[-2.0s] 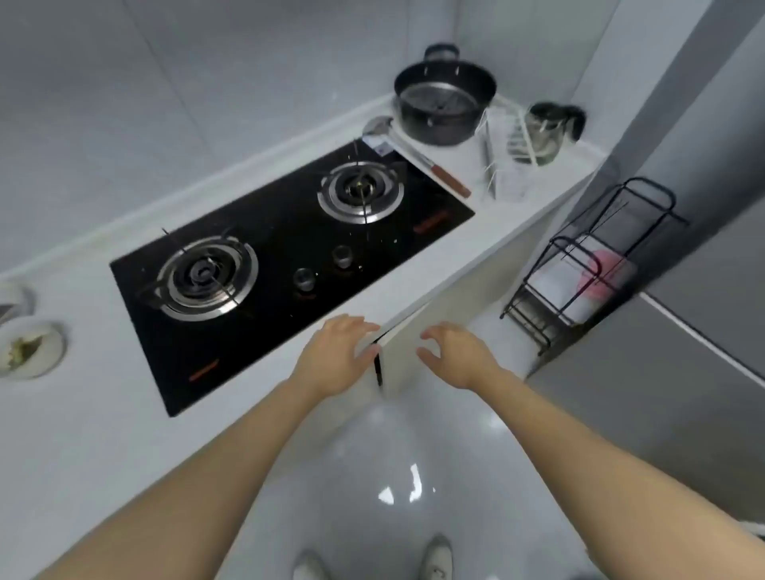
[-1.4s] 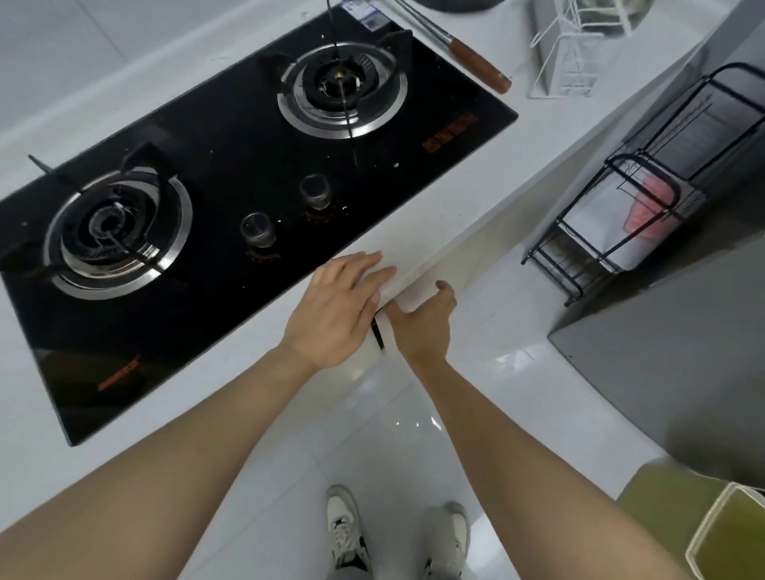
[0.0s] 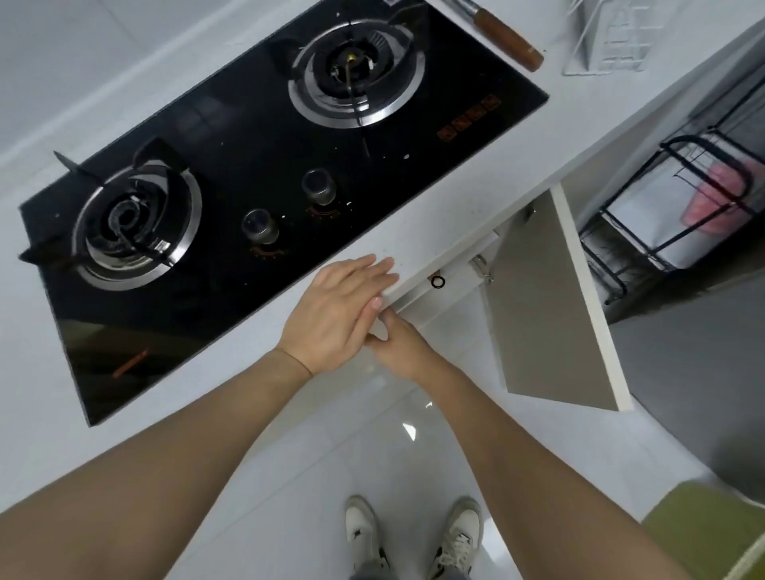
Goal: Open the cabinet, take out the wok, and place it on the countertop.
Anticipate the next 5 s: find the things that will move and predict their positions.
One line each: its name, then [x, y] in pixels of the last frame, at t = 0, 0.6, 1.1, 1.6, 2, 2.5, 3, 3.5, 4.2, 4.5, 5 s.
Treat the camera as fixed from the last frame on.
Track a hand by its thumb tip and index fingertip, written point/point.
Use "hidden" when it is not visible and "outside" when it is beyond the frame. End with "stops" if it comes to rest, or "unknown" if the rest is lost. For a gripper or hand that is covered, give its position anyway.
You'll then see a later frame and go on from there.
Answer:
beige cabinet door: [555, 306] [555, 306] [555, 306] [542, 294] [605, 274] stops
beige cabinet door: [320, 395] [292, 444] [252, 475] stops
black wok with wooden handle: [435, 279] [435, 279] [435, 279] [435, 279] [435, 279] [428, 270] [436, 263] [435, 262] [449, 309] [488, 384] outside
large glass lid with wooden knob: hidden hidden hidden hidden hidden hidden [447, 259] [445, 260] [458, 310] [499, 400] outside
left hand: [376, 294]/[392, 277] [388, 457]/[393, 426] [320, 570]/[334, 548] [446, 359]/[450, 359] [460, 301]/[453, 302] [415, 279]/[414, 282] [460, 305]/[459, 316] [465, 293]/[466, 298] [500, 381]/[505, 392] [548, 478]/[553, 491] outside
right hand: [358, 331]/[367, 300] [384, 527]/[414, 519] outside [520, 369]/[531, 350] [500, 309]/[506, 303] [426, 265]/[425, 285] [451, 329]/[453, 334] [457, 320]/[460, 325] [489, 418]/[493, 424] [532, 527]/[532, 539] outside

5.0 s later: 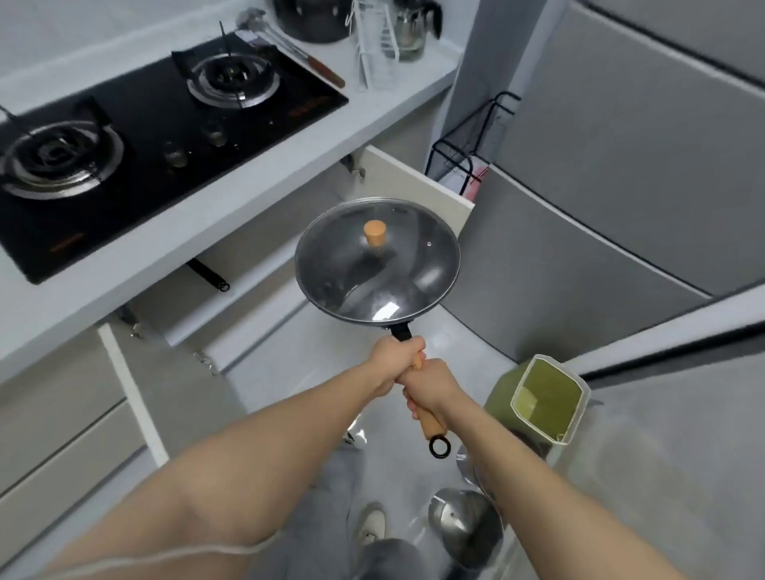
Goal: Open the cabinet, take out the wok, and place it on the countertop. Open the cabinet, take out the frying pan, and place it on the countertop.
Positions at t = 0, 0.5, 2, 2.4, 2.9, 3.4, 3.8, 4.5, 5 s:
black wok with wooden handle: [378, 269] [217, 162] outside outside outside stops
large glass lid with wooden knob: [377, 258] [236, 142] outside outside outside stops
small black frying pan with dark handle: [207, 274] [207, 274] [207, 274] [207, 274] [207, 274] [207, 274] [207, 274] [212, 293] [219, 290]
left hand: [421, 349]/[421, 358] [295, 306]/[286, 326] outside outside outside [125, 248]/[129, 235] [180, 237]/[173, 222] stops
right hand: [403, 382]/[403, 385] [253, 372]/[250, 375] outside outside outside [163, 265]/[178, 276] [216, 273]/[229, 283] [232, 313]/[226, 316] [198, 292]/[215, 299]

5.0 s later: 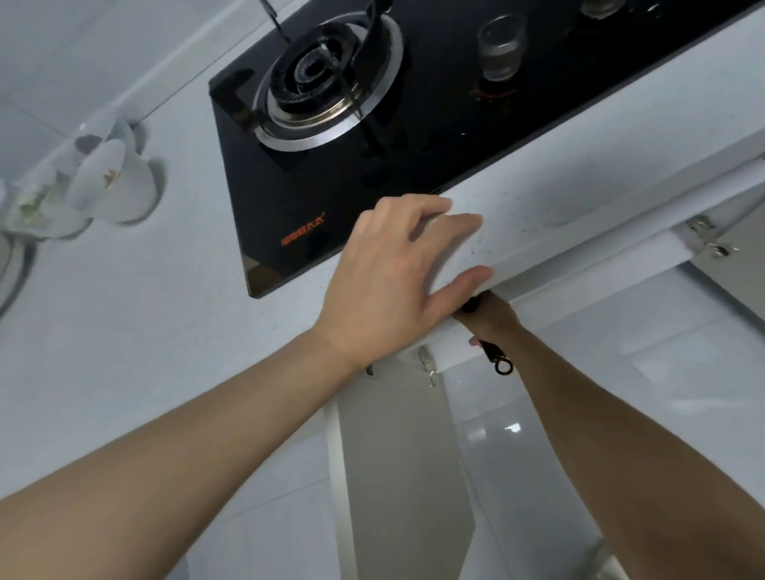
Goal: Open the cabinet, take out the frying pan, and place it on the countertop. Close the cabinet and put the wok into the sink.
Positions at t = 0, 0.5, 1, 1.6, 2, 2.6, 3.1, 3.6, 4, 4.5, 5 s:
beige cabinet door: [741, 261] [741, 261] [741, 261] [741, 261] [741, 261] [741, 261] [741, 261] [741, 261] [741, 261] [741, 261] outside
beige cabinet door: [400, 478] [400, 478] [400, 478] [400, 478] [400, 478] [400, 478] [400, 478] [400, 478] [425, 509] [492, 377] [487, 346]
small black frying pan with dark handle: [476, 305] [479, 290] [578, 421] hidden [7, 165] outside outside [17, 327] stops
small glass lid with dark knob: hidden [477, 286] [571, 397] outside [102, 135] [1, 294] [3, 330] [9, 321] stops
left hand: [480, 265]/[465, 218] [474, 267]/[457, 222] [522, 345]/[532, 288] unknown
right hand: [447, 304]/[466, 315] [490, 368]/[507, 382] outside unknown

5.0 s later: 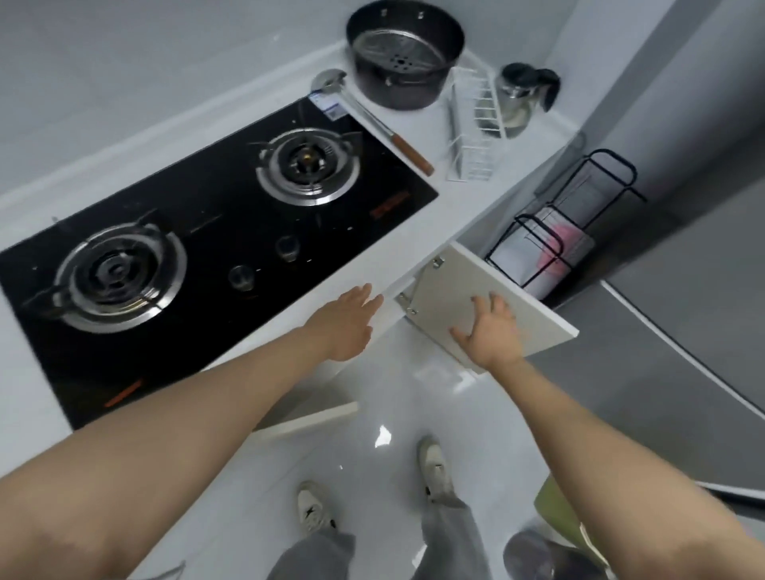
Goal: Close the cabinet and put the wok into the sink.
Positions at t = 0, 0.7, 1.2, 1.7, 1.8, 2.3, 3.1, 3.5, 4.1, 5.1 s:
beige cabinet door: [476, 305] [412, 333] [386, 323] hidden hidden hidden hidden hidden hidden hidden
left hand: [368, 324]/[378, 289] [370, 308]/[383, 279] [363, 301]/[368, 275] outside outside outside outside unknown
right hand: [451, 328]/[476, 300] [432, 340]/[442, 329] [376, 350]/[384, 360] outside outside outside outside outside unknown

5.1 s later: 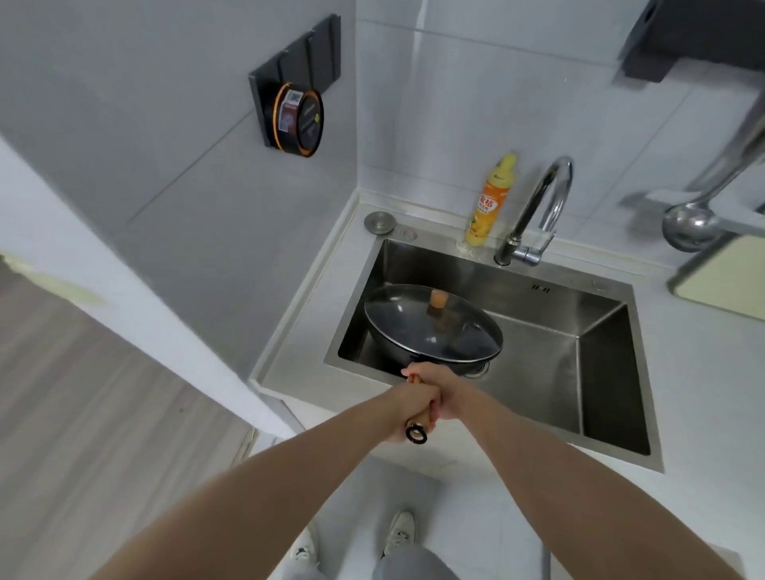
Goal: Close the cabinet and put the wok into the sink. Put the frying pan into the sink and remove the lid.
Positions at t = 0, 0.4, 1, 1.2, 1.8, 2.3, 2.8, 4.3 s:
small black frying pan with dark handle: outside outside outside outside outside outside outside [582, 352]
small glass lid with dark knob: outside outside outside outside outside outside outside [547, 301]
left hand: [434, 408]/[435, 408] [432, 409]/[435, 406] [421, 397]/[401, 411] [456, 401]/[439, 390] outside unknown
right hand: [405, 378]/[414, 381] [404, 386]/[416, 386] [405, 390]/[403, 398] [445, 402]/[438, 410] outside outside unknown

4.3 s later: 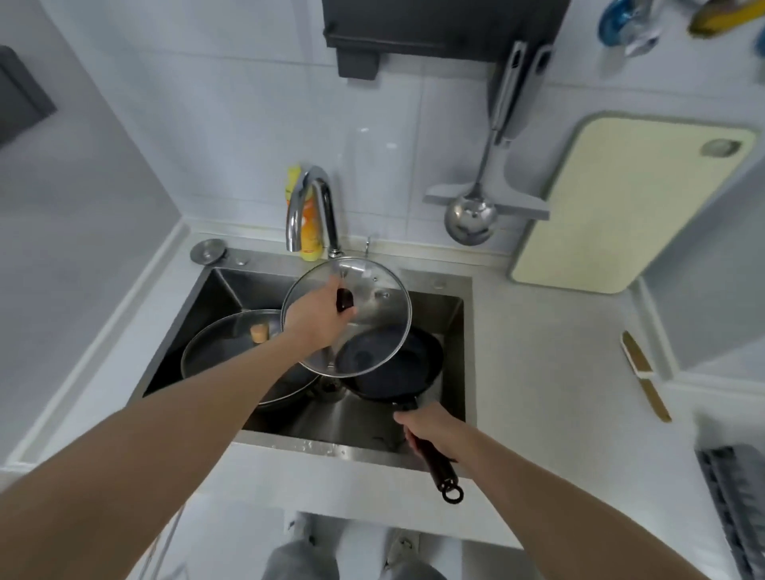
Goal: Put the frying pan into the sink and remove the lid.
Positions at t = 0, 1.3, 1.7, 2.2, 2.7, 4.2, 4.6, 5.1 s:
large glass lid with wooden knob: [247, 348] [247, 348] [247, 348] [247, 348] [247, 348] [251, 346] [312, 347] [585, 432]
small black frying pan with dark handle: [391, 362] [375, 367] stops
small glass lid with dark knob: [347, 316] [355, 332] [440, 332] [536, 324] [530, 329] [524, 325] stops
left hand: [354, 307]/[342, 287] [367, 307]/[346, 300] [461, 311]/[437, 305] [468, 305]/[457, 297] [405, 315]/[392, 314] [186, 336]/[193, 347] [235, 323]/[238, 317] [502, 370]/[503, 357]
right hand: [396, 418]/[406, 432] [418, 381]/[418, 398] [494, 335]/[489, 335] [570, 350]/[574, 348] [557, 358]/[558, 359] [243, 327]/[254, 316] [305, 316]/[322, 314] [596, 397]/[619, 405]

